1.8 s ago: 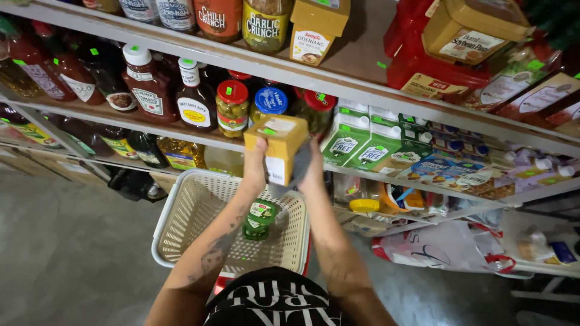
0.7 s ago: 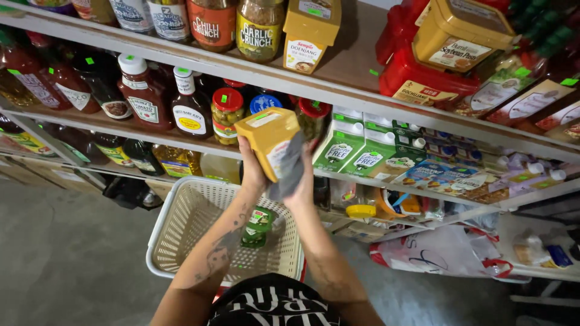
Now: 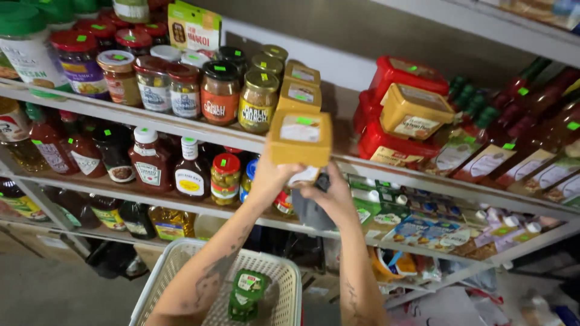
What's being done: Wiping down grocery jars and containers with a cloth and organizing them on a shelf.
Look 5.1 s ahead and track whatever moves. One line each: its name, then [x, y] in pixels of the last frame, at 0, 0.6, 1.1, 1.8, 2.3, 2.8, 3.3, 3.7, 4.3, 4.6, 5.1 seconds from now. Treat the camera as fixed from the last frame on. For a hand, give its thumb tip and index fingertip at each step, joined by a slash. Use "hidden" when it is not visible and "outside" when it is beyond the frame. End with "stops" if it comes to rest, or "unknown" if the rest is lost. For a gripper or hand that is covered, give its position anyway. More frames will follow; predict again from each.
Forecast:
yellow doenjang tub: [300, 147] [306, 62] [303, 64] [310, 68] [317, 70] [313, 74] hidden hidden hidden hidden hidden
grey cloth: [312, 205] [319, 129] [330, 134] [317, 149] [316, 152] [312, 153] [266, 245] [262, 289] [279, 295] [296, 260] [316, 219]
green ssamjang tub: [247, 288] [247, 288] [247, 288] [247, 288] [247, 288] [247, 288] [247, 288] [247, 288] [221, 245] [218, 204] [303, 205]
left hand: [305, 165]/[286, 128] [301, 94]/[288, 57] [298, 89]/[284, 56] [298, 89]/[290, 69] [294, 107]/[290, 85] [289, 112]/[285, 93] [251, 222]/[252, 217] [236, 272]/[233, 273] [244, 298]/[236, 262] [258, 269]/[246, 235] [305, 253]/[281, 214]
right hand: [308, 184]/[317, 161] [306, 100]/[316, 86] [320, 106]/[325, 96] [317, 115]/[321, 105] [311, 124]/[322, 105] [308, 126]/[322, 106] [264, 234]/[265, 223] [267, 272]/[271, 270] [277, 278]/[280, 274] [296, 241]/[303, 228] [318, 203]/[315, 195]

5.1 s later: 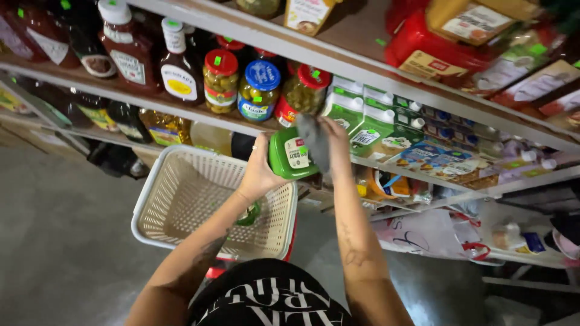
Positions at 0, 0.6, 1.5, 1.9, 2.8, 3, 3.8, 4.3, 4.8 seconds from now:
grey cloth: [314, 141] [324, 125] [305, 116] [332, 160] [343, 84] [350, 63] [338, 62] [336, 66] [339, 68]
green ssamjang tub: [294, 154] [298, 135] [259, 136] [286, 129] [327, 26] [329, 21] stops
left hand: [300, 175]/[278, 136] [289, 131]/[282, 116] [287, 135]/[269, 113] [301, 137]/[287, 88] [317, 54]/[297, 28] [306, 51]/[296, 42] [312, 69]/[319, 30] [307, 70]/[316, 30] [298, 72]/[315, 29]
right hand: [318, 125]/[315, 117] [310, 143]/[340, 121] [298, 143]/[309, 115] [326, 143]/[340, 116] [336, 58]/[355, 59] [342, 56]/[360, 59] [334, 59]/[343, 32] [329, 60]/[348, 30] [333, 62]/[345, 35]

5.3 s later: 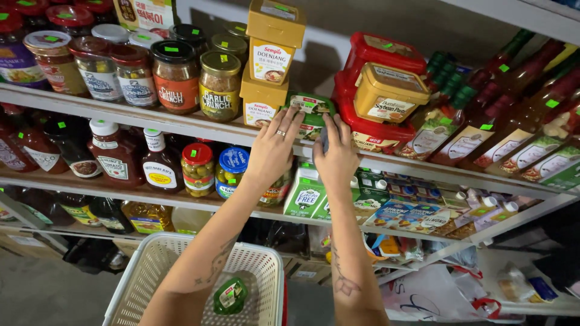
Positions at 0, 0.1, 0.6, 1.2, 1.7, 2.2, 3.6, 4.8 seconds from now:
grey cloth: [323, 141] [322, 141] [326, 144] [328, 152] [247, 282] [241, 285] [297, 200] [274, 201]
green ssamjang tub: [310, 114] [310, 114] [309, 116] [308, 121] hidden hidden [315, 75] [315, 75]
green ssamjang tub: [230, 296] [230, 296] [230, 296] [230, 296] [230, 296] [228, 273] [255, 203] [252, 214]
left hand: [287, 151]/[300, 112] [288, 150]/[300, 111] [290, 148]/[305, 113] [285, 157]/[304, 120] [219, 269]/[217, 268] [225, 281]/[212, 280] [266, 228]/[241, 191] [269, 239]/[241, 194]
right hand: [320, 141]/[327, 116] [320, 142]/[327, 116] [325, 140]/[333, 117] [325, 146]/[339, 122] [244, 266]/[252, 258] [234, 273]/[243, 266] [320, 185]/[302, 177] [284, 190]/[279, 171]

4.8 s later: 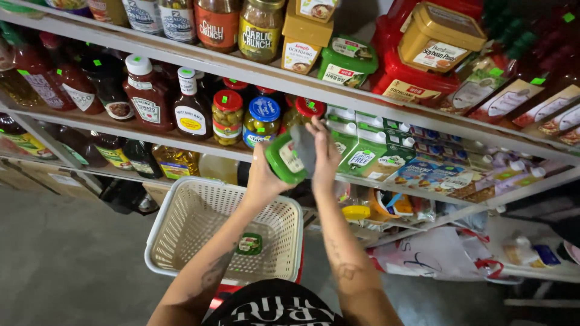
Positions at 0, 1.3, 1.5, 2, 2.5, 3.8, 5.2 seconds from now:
grey cloth: [304, 149] [330, 158] [328, 141] [337, 145] [338, 102] [334, 106] [341, 116]
green ssamjang tub: [287, 158] [308, 152] [304, 153] [340, 93] [345, 39] [342, 38] [343, 33]
left hand: [300, 180]/[277, 144] [316, 166]/[293, 127] [303, 160]/[291, 127] [332, 126]/[293, 76] [316, 68]/[312, 20] [317, 67]/[309, 32] [317, 60]/[312, 34]
right hand: [313, 139]/[309, 124] [339, 158]/[336, 145] [339, 147]/[330, 134] [333, 125]/[367, 98] [355, 57]/[372, 43] [339, 67]/[361, 47] [349, 75]/[362, 61]

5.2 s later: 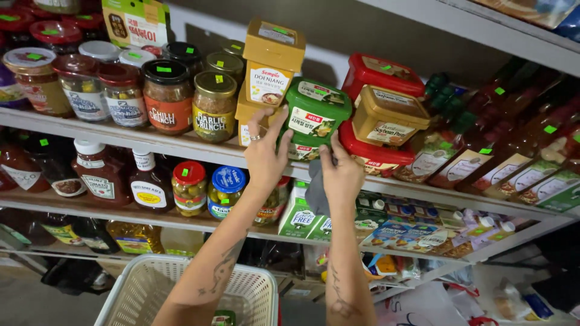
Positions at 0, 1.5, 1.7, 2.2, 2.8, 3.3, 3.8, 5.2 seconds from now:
grey cloth: [317, 188] [307, 186] [308, 184] [308, 184] [290, 231] [242, 306] [248, 300] [313, 200]
green ssamjang tub: [316, 109] [305, 93] stops
green ssamjang tub: [224, 319] [224, 319] [224, 319] [224, 319] [224, 319] [224, 319] [205, 283] [273, 259]
left hand: [290, 133]/[284, 110] [291, 135]/[279, 126] [289, 136]/[281, 129] [288, 135]/[282, 132] [264, 208]/[265, 193] [219, 303]/[215, 301] [221, 299]/[215, 289] [273, 230]/[256, 197]
right hand: [323, 147]/[336, 134] [318, 151]/[328, 135] [318, 152]/[328, 135] [318, 151]/[331, 134] [301, 212]/[304, 213] [243, 286]/[250, 285] [247, 292]/[257, 287] [319, 194]/[318, 178]

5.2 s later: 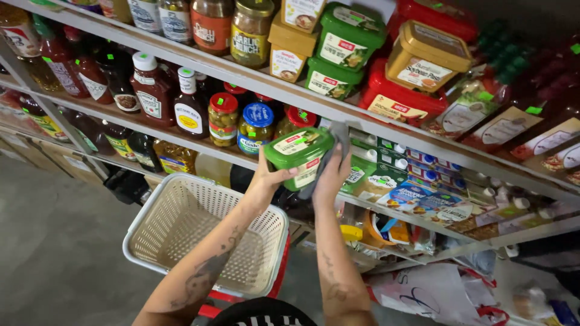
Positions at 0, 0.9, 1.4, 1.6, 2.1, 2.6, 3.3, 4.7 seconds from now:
grey cloth: [332, 154] [258, 160] [271, 157] [312, 146] [316, 162] [289, 171] [295, 200] [336, 86]
green ssamjang tub: [298, 157] [271, 129] [251, 119] [261, 128] [283, 138] [269, 148] [261, 136] outside
left hand: [294, 172]/[281, 144] [275, 171]/[261, 138] [272, 155]/[267, 136] [280, 159]/[273, 136] [276, 148]/[271, 122] [276, 160]/[253, 119] [274, 149]/[250, 121] [311, 35]/[311, 6]
right hand: [338, 149]/[339, 135] [247, 161]/[253, 139] [274, 162]/[285, 143] [308, 149]/[321, 134] [333, 152]/[325, 136] [296, 177]/[311, 145] [300, 170]/[317, 149] [354, 38]/[363, 34]

